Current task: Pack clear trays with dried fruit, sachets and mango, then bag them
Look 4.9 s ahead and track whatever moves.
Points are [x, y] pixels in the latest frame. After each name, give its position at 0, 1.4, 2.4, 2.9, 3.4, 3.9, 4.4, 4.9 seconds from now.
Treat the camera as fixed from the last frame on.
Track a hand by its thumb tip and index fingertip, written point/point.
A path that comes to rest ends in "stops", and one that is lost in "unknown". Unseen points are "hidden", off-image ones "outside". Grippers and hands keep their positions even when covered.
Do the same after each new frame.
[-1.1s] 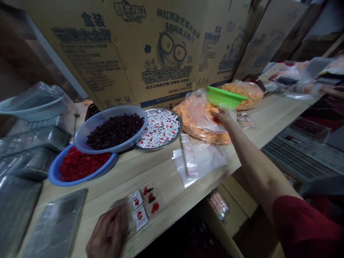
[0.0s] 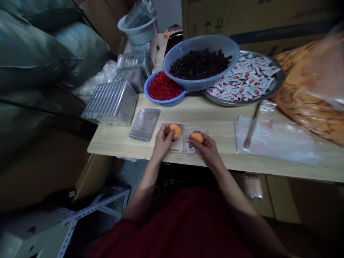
orange mango piece: [197, 137] [177, 145] stops
left hand: [176, 132]/[176, 131] [173, 145]/[172, 142] [154, 124]/[152, 126] stops
right hand: [192, 140]/[193, 135] [177, 142]/[176, 145] [194, 133]/[190, 129] [199, 136]/[195, 135] [202, 138]/[198, 135] [202, 138]/[198, 136] stops

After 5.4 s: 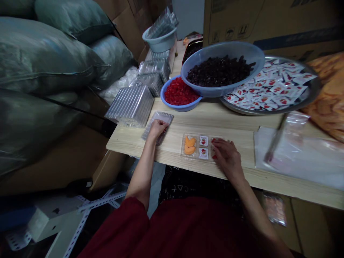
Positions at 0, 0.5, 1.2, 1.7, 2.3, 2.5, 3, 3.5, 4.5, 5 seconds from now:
clear compartment tray: [203, 148] [203, 148] [203, 148] [203, 148] [203, 141] [206, 148] [215, 162] [210, 154] [214, 149] [238, 147]
orange mango piece: [190, 143] [190, 143] [190, 143] [190, 143] [190, 138] [193, 142] [202, 156] [198, 151] [203, 149] [225, 147]
orange mango piece: [189, 150] [189, 150] [189, 150] [189, 150] [191, 145] [192, 151] [202, 168] [199, 162] [204, 158] [227, 158]
clear plastic lid: [159, 125] [158, 124] [157, 115] [202, 150] [203, 141] [206, 147] [219, 162] [215, 154] [219, 150] [246, 148]
clear plastic bag: [296, 158] [296, 158] [296, 158] [296, 158] [296, 158] [296, 158] [296, 158] [296, 158] [292, 151] [297, 152]
left hand: [169, 124]/[167, 127] [168, 125]/[167, 127] [162, 131]/[162, 132] [181, 145]/[177, 137] [186, 139]/[184, 133] [190, 143]/[188, 141] [205, 158]/[203, 152] [203, 153]/[200, 149] [207, 149]/[205, 146] [230, 148]/[226, 145]
right hand: [215, 149]/[212, 146] [216, 149]/[212, 146] [204, 151]/[202, 145] [222, 154]/[224, 139] [220, 139]/[220, 129] [223, 144]/[223, 135] [245, 158]/[245, 148] [297, 154]/[320, 136] [269, 157]/[267, 159] [272, 160]/[272, 160]

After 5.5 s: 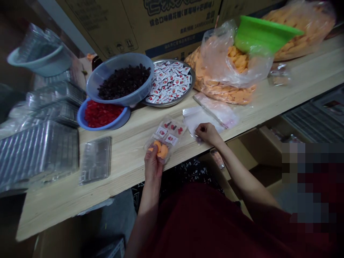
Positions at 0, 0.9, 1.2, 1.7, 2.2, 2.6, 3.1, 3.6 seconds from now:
clear compartment tray: [165, 138] [181, 144] [182, 145] [186, 139] [189, 135] [187, 141] [194, 140] [243, 154]
orange mango piece: [156, 145] [170, 149] [171, 149] hidden hidden hidden hidden hidden
orange mango piece: [163, 152] [178, 158] [179, 157] hidden hidden hidden hidden hidden
clear plastic lid: [165, 138] [181, 143] [182, 144] [186, 139] [189, 134] [187, 140] [194, 139] [243, 153]
clear plastic bag: [201, 120] [200, 123] [197, 126] [191, 131] [191, 132] [188, 140] [192, 142] [247, 155]
left hand: [158, 144]/[158, 142] [174, 151]/[169, 147] [175, 149]/[171, 145] [173, 142]/[171, 140] [170, 141]/[178, 143] [169, 148]/[172, 155] [182, 156]/[166, 132] [217, 152]/[212, 133]
right hand: [197, 132]/[198, 134] [197, 130]/[197, 132] [195, 132]/[196, 135] [183, 143]/[184, 147] [177, 158]/[177, 160] [180, 165]/[174, 151] [210, 142]/[198, 133] [267, 157]/[264, 149]

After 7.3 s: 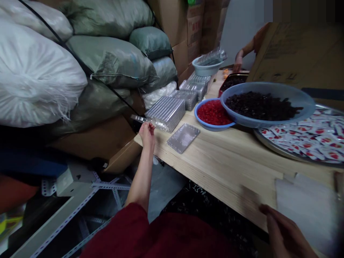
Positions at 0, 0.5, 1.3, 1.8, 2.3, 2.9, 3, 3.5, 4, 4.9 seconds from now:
clear compartment tray: [150, 123] [222, 174] [232, 173] stops
red dried fruit piece: hidden hidden hidden [229, 133] [249, 173] [254, 172] stops
dark dried fruit piece: hidden hidden hidden hidden [278, 160] [258, 172] [254, 173] [252, 170] [250, 168] [250, 168]
red dried fruit piece: hidden hidden hidden hidden hidden hidden hidden [213, 113] [222, 131] [246, 183]
dark dried fruit piece: hidden hidden hidden hidden hidden hidden hidden hidden [248, 104] [247, 149]
left hand: [150, 122]/[150, 124] [204, 168]/[202, 165] [213, 110]/[213, 106] [229, 133]/[227, 131] [253, 177]/[254, 174] [218, 115]/[217, 110] [217, 117]/[216, 112] [215, 115]/[216, 115] [245, 106]/[248, 104] [249, 187]/[251, 188]
right hand: [265, 221]/[266, 207] [245, 182]/[251, 174] [286, 128]/[278, 124] [257, 112]/[256, 110] [280, 153]/[279, 155] [258, 176]/[251, 172] [253, 177]/[247, 173] [255, 179]/[249, 175] [262, 191]/[259, 183] [263, 201]/[257, 193]

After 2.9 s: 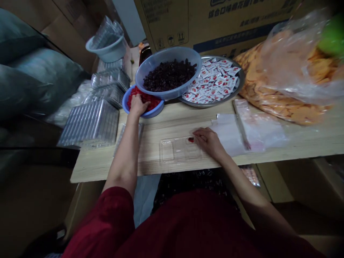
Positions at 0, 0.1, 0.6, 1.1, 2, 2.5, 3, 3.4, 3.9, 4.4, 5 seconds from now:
red dried fruit piece: hidden hidden [142, 101] [158, 115] [193, 147] [190, 142] stops
dark dried fruit piece: hidden hidden hidden [162, 78] [181, 120] [192, 145] stops
pair of red dried fruit pieces: hidden hidden hidden hidden hidden hidden hidden [147, 101] [133, 101] [194, 152] [191, 149]
left hand: [148, 101]/[142, 97] [148, 103]/[143, 99] [145, 103]/[143, 102] [161, 82]/[161, 80] [194, 149]/[195, 150] [186, 141]/[189, 140] [147, 105]/[144, 102] [148, 104]/[147, 102] [138, 102]/[138, 101] [194, 153]/[196, 152] [182, 147]/[186, 147]
right hand: [195, 137]/[191, 137] [194, 139]/[190, 139] [194, 141]/[191, 140] [201, 147]/[197, 143] [204, 154]/[200, 151] [207, 147]/[202, 145] [200, 154]/[196, 151] [202, 154]/[199, 151] [204, 152]/[200, 151] [200, 155]/[196, 150] [215, 103]/[211, 101]

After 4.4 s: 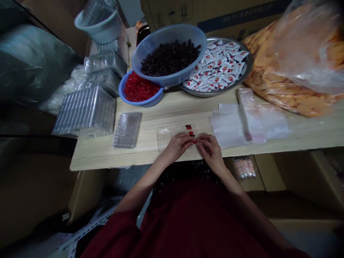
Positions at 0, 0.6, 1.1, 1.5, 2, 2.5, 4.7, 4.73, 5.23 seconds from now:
white and red sachet: hidden hidden hidden hidden [213, 82] [186, 101] [180, 127] stops
white and red sachet: hidden hidden hidden [225, 71] [216, 77] [214, 89] [182, 137] stops
left hand: [193, 143]/[196, 142] [181, 137]/[186, 136] [173, 139]/[177, 138] [183, 118]/[185, 118] [215, 90]/[214, 87] [184, 99]/[184, 96] [172, 137]/[173, 133] [172, 137]/[173, 134] [165, 140]/[166, 136]
right hand: [200, 145]/[195, 141] [219, 90]/[215, 87] [204, 84]/[201, 83] [219, 76]/[219, 74] [213, 84]/[210, 81] [212, 93]/[210, 92] [300, 65]/[300, 63] [301, 66]/[301, 63] outside

